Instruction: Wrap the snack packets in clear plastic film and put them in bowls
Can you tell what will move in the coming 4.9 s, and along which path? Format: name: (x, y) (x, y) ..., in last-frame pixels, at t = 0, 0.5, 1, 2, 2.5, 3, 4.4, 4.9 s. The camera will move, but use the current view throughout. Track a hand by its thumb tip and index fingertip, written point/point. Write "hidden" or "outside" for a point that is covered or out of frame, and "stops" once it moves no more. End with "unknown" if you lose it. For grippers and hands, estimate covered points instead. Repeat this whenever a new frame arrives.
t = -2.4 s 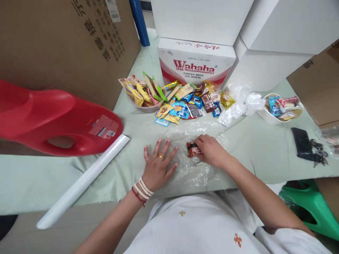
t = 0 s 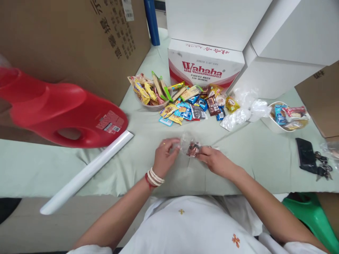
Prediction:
brown snack packet: (194, 149) (194, 150) (192, 150) (201, 146) (229, 143) (279, 115) (282, 114) (282, 114)
clear plastic film sheet: (192, 147) (194, 150) (191, 150) (201, 145) (230, 143) (279, 115) (282, 114) (282, 114)
left hand: (180, 147)/(182, 141) (184, 140)/(186, 141) (182, 150)/(179, 149) (198, 149)/(197, 139) (203, 162)/(208, 148) (188, 161)/(190, 154) (209, 145)/(206, 145) (201, 137)/(199, 139)
right hand: (203, 158)/(191, 159) (202, 155)/(192, 146) (194, 157)/(187, 154) (206, 145)/(204, 146) (238, 143)/(238, 137) (283, 114)/(283, 117) (216, 140)/(219, 147) (236, 139)/(238, 144)

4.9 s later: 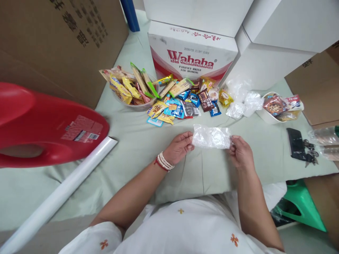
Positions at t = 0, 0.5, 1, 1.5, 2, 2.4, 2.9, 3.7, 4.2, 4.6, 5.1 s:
clear plastic film sheet: (211, 138) (205, 144) (204, 142) (206, 146) (203, 144) (203, 148) (205, 152) (200, 153) (194, 149) (196, 150) (198, 142)
left hand: (196, 139)/(193, 140) (192, 137)/(188, 141) (200, 141)/(196, 142) (192, 133)/(187, 137) (194, 143)/(193, 143) (199, 153)/(202, 150) (204, 152)/(205, 151) (203, 144)/(196, 146) (191, 134)/(182, 135) (193, 134)/(184, 134) (212, 173)/(208, 165)
right hand: (232, 136)/(234, 141) (209, 147)/(210, 148) (211, 142)/(212, 142) (226, 148)/(226, 149) (215, 145)/(215, 147) (212, 148)/(211, 149) (218, 155)/(215, 159) (207, 145)/(207, 148) (205, 164)/(202, 159) (208, 163)/(206, 162) (212, 159)/(209, 161)

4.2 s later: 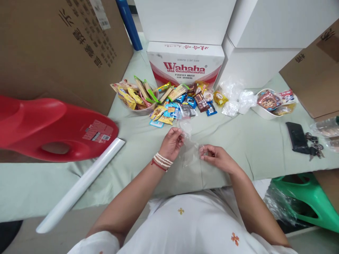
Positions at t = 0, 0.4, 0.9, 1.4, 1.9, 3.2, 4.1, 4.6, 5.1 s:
clear plastic film sheet: (190, 145) (192, 146) (194, 138) (195, 138) (193, 139) (196, 141) (196, 131) (197, 126) (196, 131)
left hand: (185, 130)/(179, 132) (188, 131)/(182, 132) (206, 165)/(204, 158) (201, 151)/(201, 154) (201, 166)/(198, 157) (196, 151)/(195, 155) (202, 147)/(197, 152) (206, 148)/(202, 152) (204, 149)/(196, 132)
right hand: (201, 158)/(199, 154) (202, 155)/(201, 156) (206, 152)/(205, 155) (208, 159)/(205, 154) (202, 154)/(206, 154) (206, 154)/(206, 156) (210, 146)/(212, 150) (207, 148)/(210, 153) (206, 157)/(208, 161)

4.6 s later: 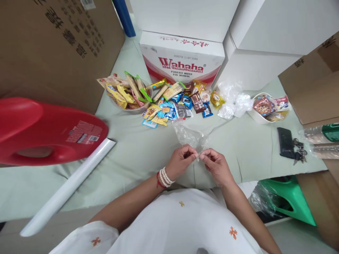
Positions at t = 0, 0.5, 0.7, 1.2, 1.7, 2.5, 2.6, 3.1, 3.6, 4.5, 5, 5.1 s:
clear plastic film sheet: (191, 138) (192, 141) (195, 147) (185, 145) (190, 148) (181, 148) (186, 147) (192, 155) (187, 158) stops
black and white snack packet: (183, 111) (183, 111) (183, 111) (183, 111) (183, 111) (183, 111) (183, 111) (183, 111) (198, 111) (185, 150) (189, 148) (189, 148)
red-edged snack packet: hidden hidden hidden hidden hidden hidden hidden hidden (177, 114) (177, 114) (183, 118) (189, 114)
left hand: (199, 155)/(196, 158) (197, 154)/(190, 136) (193, 137)/(192, 141) (162, 151)/(163, 153) (183, 141)/(179, 145) (147, 146)/(142, 141) (165, 150)/(169, 144) (181, 160)/(180, 143) (178, 155)/(181, 141) (173, 149)/(175, 136) (169, 148)/(171, 135) (169, 148)/(171, 136)
right hand: (201, 155)/(202, 158) (199, 163)/(200, 166) (202, 170)/(203, 174) (199, 143)/(199, 144) (201, 144)/(203, 146) (202, 132)/(203, 137) (200, 132)/(202, 137) (209, 117)/(209, 122) (200, 112)/(197, 109) (191, 147)/(183, 141) (183, 112)/(184, 114) (193, 112)/(193, 113)

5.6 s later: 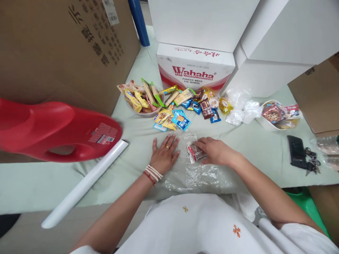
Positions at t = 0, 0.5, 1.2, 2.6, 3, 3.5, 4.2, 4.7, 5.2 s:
clear plastic film sheet: (197, 165) (199, 165) (198, 161) (197, 160) (196, 154) (196, 160) (198, 150) (195, 149) (196, 152)
black and white snack packet: (195, 155) (199, 151) (205, 146) (220, 146) (191, 155) (191, 157) (196, 155) stops
red-edged snack packet: (197, 152) (200, 151) (206, 145) (226, 146) (194, 153) (194, 155) (200, 154) stops
right hand: (200, 162)/(192, 145) (205, 154)/(196, 144) (206, 152)/(209, 141) (222, 153)/(223, 143) (195, 161)/(193, 149) (195, 162)/(191, 146) (221, 164)/(219, 164) (208, 138)/(208, 133) (204, 149)/(197, 151)

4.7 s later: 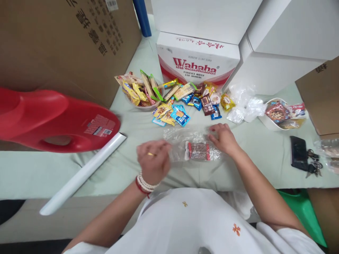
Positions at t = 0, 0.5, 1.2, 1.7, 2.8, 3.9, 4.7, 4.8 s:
clear plastic film sheet: (194, 145) (195, 149) (196, 152) (193, 155) (199, 154) hidden (286, 102) (286, 102)
black and white snack packet: (194, 152) (197, 151) (192, 155) (189, 157) (198, 154) hidden (286, 102) (286, 102)
red-edged snack packet: (199, 151) (201, 152) (195, 154) (192, 156) (200, 153) hidden hidden hidden
left hand: (167, 151)/(174, 144) (192, 159)/(200, 152) (181, 146)/(185, 146) (173, 160)/(170, 153) (194, 155)/(190, 150) (165, 166)/(163, 164) stops
right hand: (208, 136)/(208, 131) (203, 146)/(196, 148) (203, 157)/(191, 155) (203, 159)/(191, 155) (209, 148)/(207, 150) unknown

